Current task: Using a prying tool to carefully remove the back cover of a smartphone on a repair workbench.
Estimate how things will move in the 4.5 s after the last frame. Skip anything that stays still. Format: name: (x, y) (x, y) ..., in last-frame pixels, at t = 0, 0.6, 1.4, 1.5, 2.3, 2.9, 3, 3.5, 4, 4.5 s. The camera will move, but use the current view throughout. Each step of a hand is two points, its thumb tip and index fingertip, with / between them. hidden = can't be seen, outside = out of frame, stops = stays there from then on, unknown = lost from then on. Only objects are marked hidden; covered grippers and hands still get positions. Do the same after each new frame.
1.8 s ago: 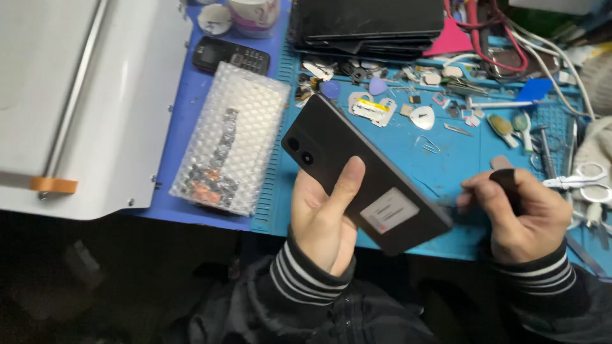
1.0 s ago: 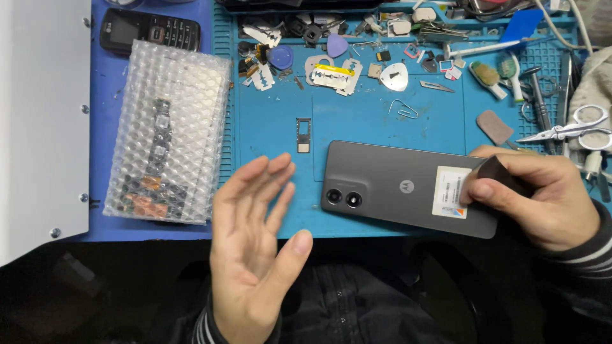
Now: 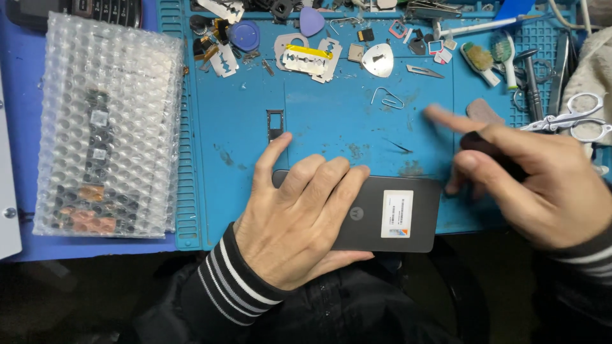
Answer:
dark gray Motorola smartphone: (358, 213) (351, 206) (358, 192) (357, 189) (353, 179) (358, 183) (357, 182) (357, 184) (344, 183) (316, 189)
thin black prying tool: (491, 153) (523, 145) (482, 159) (479, 157) (425, 155) (431, 157) (431, 157) (429, 155) hidden hidden
left hand: (375, 255)/(358, 165) (377, 239)/(357, 156) (372, 227)/(337, 150) (367, 225)/(334, 151) (341, 217)/(307, 139) (337, 225)/(301, 147) (336, 223)/(301, 148) (338, 227)/(302, 147) (330, 230)/(289, 150) (319, 232)/(270, 138)
right hand: (464, 164)/(468, 173) (516, 147)/(485, 160) (451, 160)/(430, 147) (450, 153)/(425, 141) (442, 162)/(433, 148) (455, 168)/(439, 156) (460, 163)/(439, 154) (450, 175)/(435, 154) (426, 151)/(403, 146) (336, 146)/(323, 141)

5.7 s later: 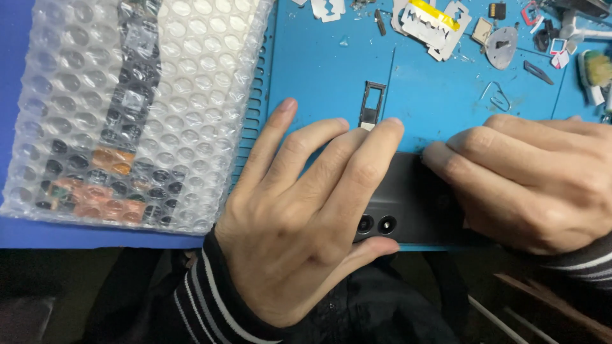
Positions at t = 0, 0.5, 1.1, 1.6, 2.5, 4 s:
dark gray Motorola smartphone: (435, 203) (455, 211) (478, 213) (485, 212) (481, 209) (468, 231)
left hand: (396, 252)/(394, 124) (415, 247)/(401, 160) (420, 261)/(414, 158) (413, 254)/(414, 163) (410, 255)/(409, 165) (388, 263)/(405, 169)
right hand: (447, 169)/(432, 150) (546, 193)/(512, 169) (528, 197)/(530, 169) (538, 197)/(535, 186) (537, 189)/(532, 186) (454, 167)/(446, 153)

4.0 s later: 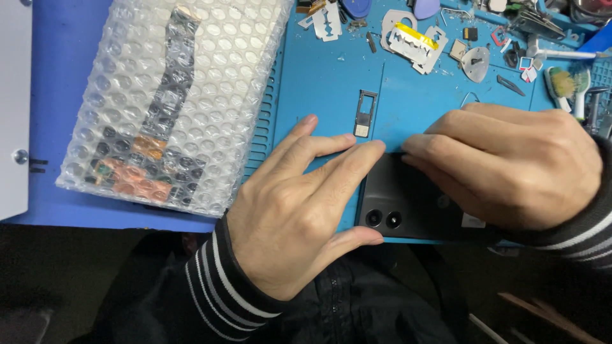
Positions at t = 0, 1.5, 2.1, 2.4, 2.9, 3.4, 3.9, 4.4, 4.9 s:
dark gray Motorola smartphone: (435, 202) (443, 193) (432, 191) (418, 199) (420, 206) (443, 197) (447, 199) (440, 194) (406, 205)
left hand: (370, 239)/(378, 148) (382, 237)/(379, 145) (375, 240)/(378, 145) (372, 238)/(372, 147) (377, 243)/(369, 130) (383, 235)/(381, 165) (387, 236)/(381, 167) (394, 235)/(378, 144) (380, 238)/(367, 138)
right hand: (425, 152)/(417, 140) (487, 176)/(480, 165) (442, 170)/(432, 155) (408, 164)/(398, 155) (392, 153)/(382, 151) (467, 168)/(458, 159) (513, 195)/(503, 191) (460, 173)/(446, 164) (394, 153)/(380, 150)

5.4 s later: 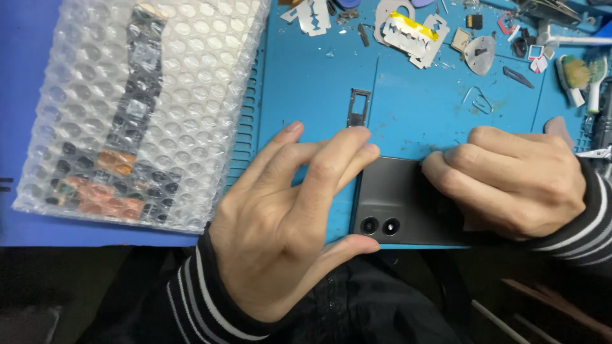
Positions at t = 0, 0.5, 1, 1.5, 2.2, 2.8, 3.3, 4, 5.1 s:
dark gray Motorola smartphone: (432, 204) (456, 206) (459, 207) (452, 205) (421, 204) (409, 210) (411, 210) (440, 201) (419, 214)
left hand: (382, 249)/(364, 140) (393, 239)/(361, 148) (396, 246)/(373, 147) (389, 248)/(375, 150) (378, 249)/(353, 136) (365, 250)/(356, 139) (372, 246)/(350, 137) (375, 242)/(359, 138) (370, 243)/(351, 123)
right hand: (438, 168)/(433, 165) (525, 176)/(512, 174) (538, 185)/(522, 184) (528, 196)/(515, 184) (408, 160)/(400, 156) (386, 153)/(378, 154) (388, 155)/(381, 156) (525, 181)/(502, 173) (376, 149)/(373, 151)

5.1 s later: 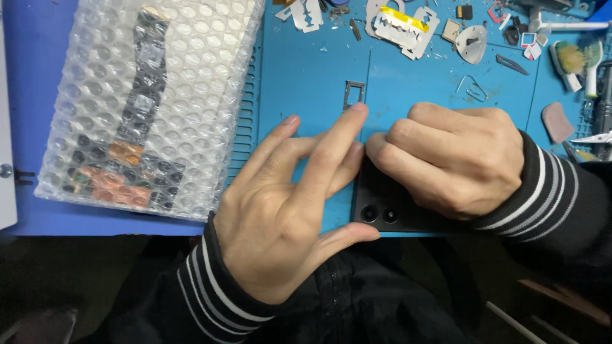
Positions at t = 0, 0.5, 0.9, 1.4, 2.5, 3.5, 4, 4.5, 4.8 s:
dark gray Motorola smartphone: (426, 205) (416, 201) (423, 199) (450, 196) (412, 200) (456, 193) (463, 197) (431, 199) (426, 204)
left hand: (375, 236)/(355, 112) (378, 238)/(355, 121) (379, 238)/(359, 126) (383, 237)/(358, 153) (373, 237)/(351, 129) (394, 235)/(364, 154) (394, 236)/(366, 157) (392, 234)/(363, 146) (376, 239)/(357, 151)
right hand: (381, 140)/(378, 142) (402, 154)/(393, 147) (410, 155)/(400, 146) (531, 171)/(512, 164) (385, 151)/(378, 147) (481, 168)/(470, 162) (514, 173)/(505, 169) (414, 161)/(408, 155) (398, 148)/(390, 141)

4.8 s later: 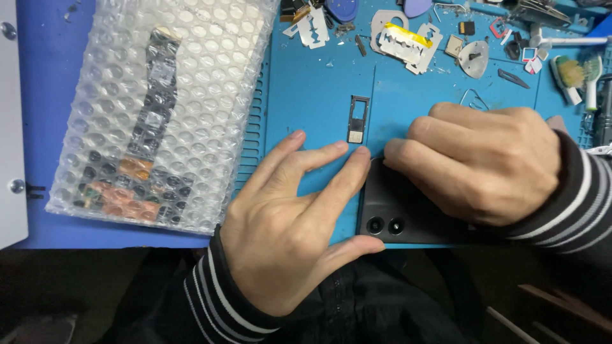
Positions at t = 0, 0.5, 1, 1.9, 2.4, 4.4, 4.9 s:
thin black prying tool: hidden (430, 159) (443, 147) (449, 162) (441, 153) (417, 136) (409, 127)
left hand: (382, 244)/(363, 156) (395, 265)/(360, 147) (387, 150)/(382, 149) (390, 169)/(391, 167) (375, 161)/(384, 162) (356, 198)/(366, 172) (365, 200)/(352, 134)
right hand: (403, 153)/(395, 147) (521, 166)/(559, 41) unknown

